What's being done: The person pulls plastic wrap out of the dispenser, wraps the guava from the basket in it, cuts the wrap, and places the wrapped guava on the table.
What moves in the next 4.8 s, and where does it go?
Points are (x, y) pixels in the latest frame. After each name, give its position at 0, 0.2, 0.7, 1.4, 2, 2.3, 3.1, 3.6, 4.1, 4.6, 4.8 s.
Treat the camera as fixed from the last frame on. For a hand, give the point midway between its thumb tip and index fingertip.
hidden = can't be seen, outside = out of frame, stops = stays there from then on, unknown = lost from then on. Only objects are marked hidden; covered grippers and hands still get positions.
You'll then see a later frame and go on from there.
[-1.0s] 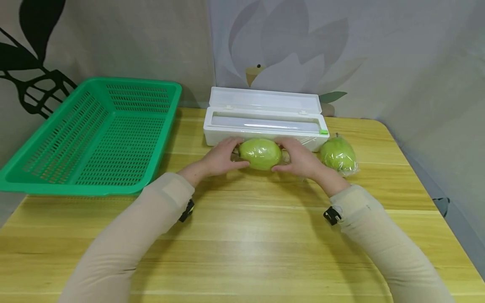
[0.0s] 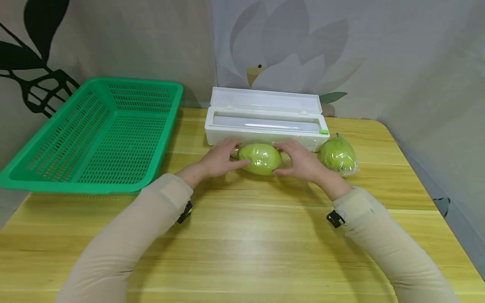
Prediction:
left hand: (243, 153) (246, 152) (247, 155) (246, 155) (248, 152) (251, 159) (249, 156) (247, 155) stops

